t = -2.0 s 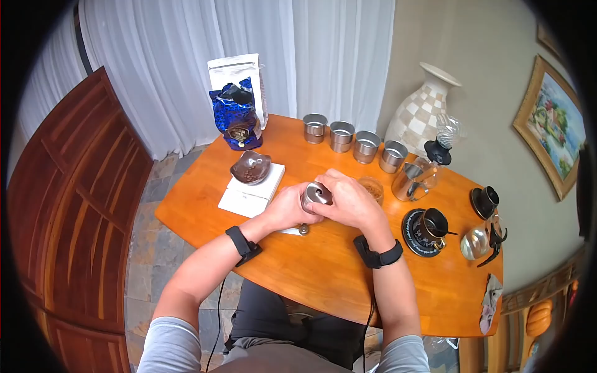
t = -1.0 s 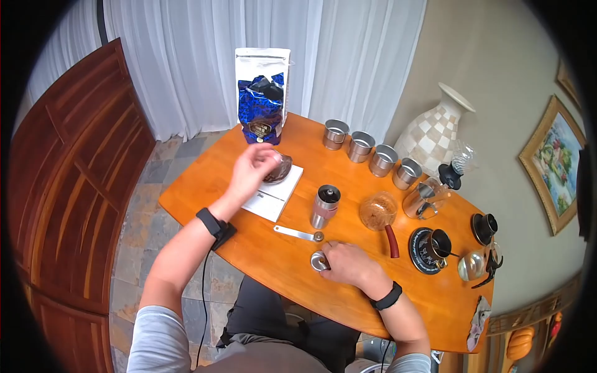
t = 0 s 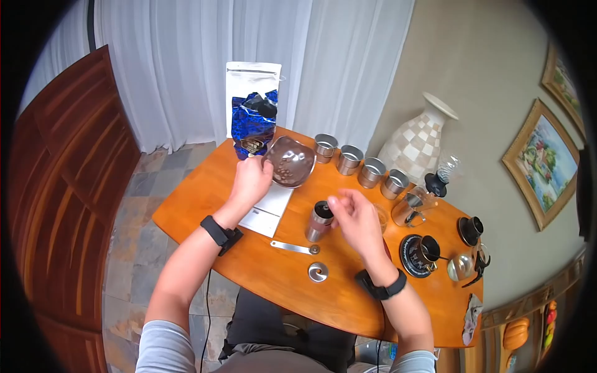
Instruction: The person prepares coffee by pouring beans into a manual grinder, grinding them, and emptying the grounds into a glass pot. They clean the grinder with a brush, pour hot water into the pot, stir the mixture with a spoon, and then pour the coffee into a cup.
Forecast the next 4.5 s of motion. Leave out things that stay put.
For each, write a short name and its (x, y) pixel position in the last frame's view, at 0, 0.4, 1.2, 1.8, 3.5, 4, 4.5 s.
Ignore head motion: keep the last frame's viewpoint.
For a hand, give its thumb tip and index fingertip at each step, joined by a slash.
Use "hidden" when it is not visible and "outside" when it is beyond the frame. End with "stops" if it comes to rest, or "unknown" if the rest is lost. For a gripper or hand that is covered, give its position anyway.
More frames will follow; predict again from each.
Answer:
brown glass bowl: (289, 162) (332, 170) (333, 176) (330, 181) (264, 183) stops
left hand: (267, 160)/(264, 169) (311, 167)/(305, 175) (319, 183)/(309, 173) (317, 188)/(307, 181) (249, 184)/(244, 190) (249, 181)/(239, 187) (316, 231)/(305, 197)
right hand: (330, 199)/(338, 195) (338, 185)/(336, 192) (345, 191)/(345, 192) (344, 195)/(350, 182) unknown

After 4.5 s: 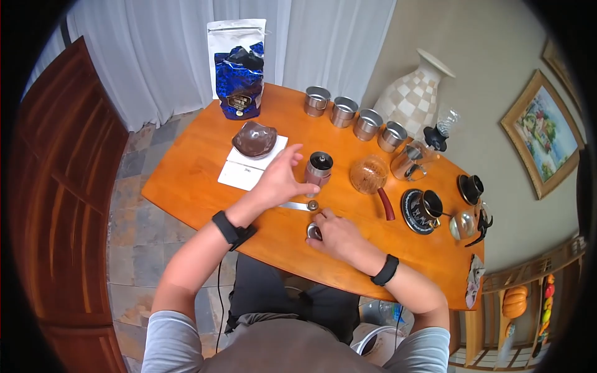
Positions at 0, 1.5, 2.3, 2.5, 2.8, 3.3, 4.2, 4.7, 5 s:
steel manual coffee grinder body: (317, 173) (331, 214) (330, 213) (329, 213) (331, 215) (293, 203) (303, 172) (338, 173) (330, 178)
round steel grinder lid: (315, 232) (340, 204) (339, 204) (337, 205) (336, 208) (292, 186) (304, 151) (344, 158) (336, 163)
metal grinder crank handle: (296, 205) (296, 205) (296, 205) (296, 205) (296, 205) (320, 210) (354, 217) (394, 182) (381, 167)
left hand: (313, 185)/(299, 150) (340, 230)/(340, 203) (340, 230)/(343, 207) (339, 230)/(343, 210) (340, 231)/(345, 213) (308, 222)/(312, 201) (316, 182)/(316, 160) (348, 183)/(345, 170) (341, 190)/(341, 172)
right hand: (312, 244)/(319, 222) (342, 218)/(338, 191) (340, 221)/(336, 191) (340, 221)/(335, 191) (339, 224)/(334, 195) (338, 198)/(346, 181) (364, 222)/(361, 223) (408, 210)/(407, 202) (403, 199)/(400, 188)

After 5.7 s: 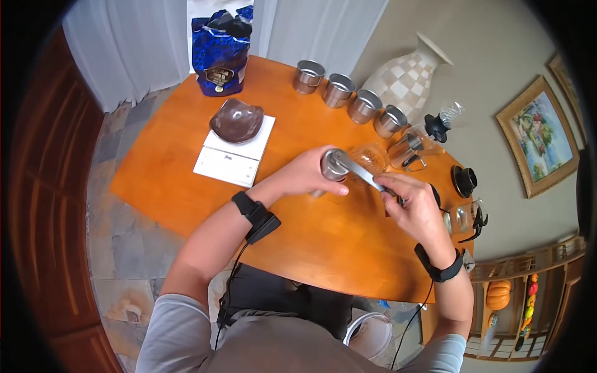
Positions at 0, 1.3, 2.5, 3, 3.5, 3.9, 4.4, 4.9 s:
steel manual coffee grinder body: (328, 177) (325, 187) (326, 186) (322, 192) (326, 198) (334, 194) (335, 199) (336, 203)
round steel grinder lid: (336, 163) (335, 173) (337, 170) (332, 179) (339, 185) (342, 184) (343, 191) (344, 197)
metal grinder crank handle: (360, 172) (362, 171) (357, 184) (351, 206) (351, 210) (348, 198) (343, 189) (338, 181)
left hand: (346, 194)/(342, 169) (341, 200)/(345, 182) (345, 198)/(346, 177) (334, 207)/(341, 190) (337, 214)/(344, 198) (347, 201)/(350, 189) (347, 212)/(348, 198) (348, 217)/(354, 195)
right hand: (388, 195)/(381, 180) (396, 181)/(379, 170) (360, 198)/(378, 204) (344, 245)/(356, 217) (329, 256)/(346, 253) (286, 228)/(310, 229) (263, 155)/(287, 152) (295, 132)/(310, 134)

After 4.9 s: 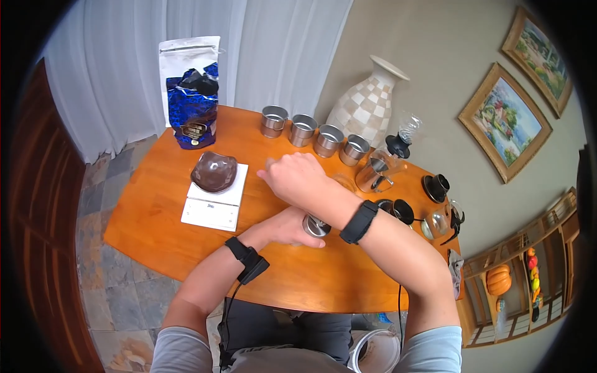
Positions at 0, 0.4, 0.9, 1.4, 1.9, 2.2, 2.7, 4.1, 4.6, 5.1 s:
steel manual coffee grinder body: (311, 233) (305, 236) (307, 240) (307, 234) (300, 219) (298, 217) (300, 216) (304, 214) (305, 216) (305, 219)
round steel grinder lid: (317, 227) (314, 227) (314, 230) (314, 225) (307, 205) (305, 202) (306, 202) (309, 202) (310, 205) (312, 207)
metal grinder crank handle: (305, 214) (303, 209) (305, 211) (320, 203) (328, 202) (327, 206) (325, 216) (307, 214) (307, 207) (306, 201)
left hand: (323, 244)/(326, 224) (316, 250)/(322, 233) (316, 252)/(323, 233) (318, 249)/(321, 233) (318, 228)/(317, 211) (315, 222)/(314, 207) (317, 223)/(315, 207) (320, 219)/(317, 205) (315, 220)/(312, 214) (313, 233)/(311, 225)
right hand: (265, 177)/(279, 176) (294, 193)/(283, 184) (292, 180)/(295, 176) (326, 176)/(330, 174) (357, 204)/(362, 208) (344, 218)/(360, 209) (340, 241)/(352, 235) (282, 245)/(294, 241) (249, 220)/(265, 205) (254, 214)/(259, 204)

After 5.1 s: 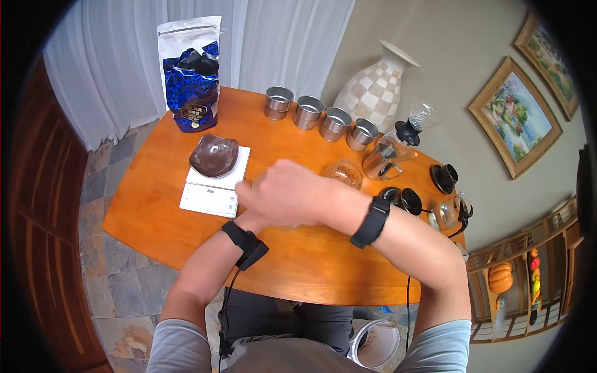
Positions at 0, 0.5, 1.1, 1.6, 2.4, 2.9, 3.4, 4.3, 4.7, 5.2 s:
steel manual coffee grinder body: (309, 207) (309, 209) (300, 198) (299, 194) (311, 195) (309, 203) (317, 205) (310, 214) (310, 215) (316, 211)
round steel grinder lid: (316, 194) (318, 197) (306, 183) (305, 177) (316, 184) (313, 197) (322, 194) (318, 203) (316, 206) (316, 199)
metal grinder crank handle: (311, 188) (311, 182) (326, 173) (325, 187) hidden hidden (316, 176) (314, 181) (310, 184) (310, 178)
left hand: (317, 222)/(315, 213) (322, 224)/(324, 200) (315, 208)/(315, 185) (317, 202)/(313, 180) (316, 214)/(318, 192) (322, 215)/(324, 194) (322, 222)/(324, 196) (321, 230)/(325, 202) (320, 233)/(324, 209) (327, 230)/(326, 199)
right hand: (255, 201)/(259, 190) (277, 143)/(289, 141) (344, 155)/(352, 154) (348, 200)/(350, 190) (248, 211)/(262, 204) (250, 154)/(268, 154) (288, 136)/(299, 139) (315, 165)/(308, 151) (299, 162)/(308, 151) (324, 162)/(328, 162)

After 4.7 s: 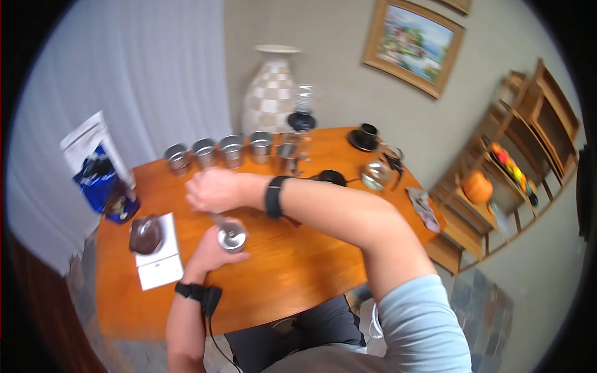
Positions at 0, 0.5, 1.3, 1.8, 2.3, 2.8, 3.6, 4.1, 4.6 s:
steel manual coffee grinder body: (231, 247) (233, 242) (227, 234) (222, 235) (224, 230) (230, 240) (233, 240) (224, 245) (223, 245)
round steel grinder lid: (232, 237) (227, 232) (218, 221) (219, 223) (222, 221) (230, 231) (233, 228) (225, 231) (223, 231)
metal grinder crank handle: (219, 221) (221, 215) (233, 219) (226, 231) (217, 228) (222, 220) (231, 208) (223, 210) (224, 212)
left hand: (248, 257)/(241, 236) (251, 252)/(238, 226) (238, 238)/(227, 215) (231, 230)/(225, 216) (238, 241)/(227, 221) (249, 243)/(239, 216) (248, 246)/(238, 224) (242, 249)/(236, 231) (238, 245)/(234, 232)
right hand: (201, 208)/(202, 195) (226, 195)/(230, 193) (267, 228)/(267, 222) (231, 275)/(230, 263) (183, 267)/(183, 262) (172, 213)/(181, 209) (210, 180)/(224, 178) (226, 206)/(220, 189) (230, 216)/(234, 193)

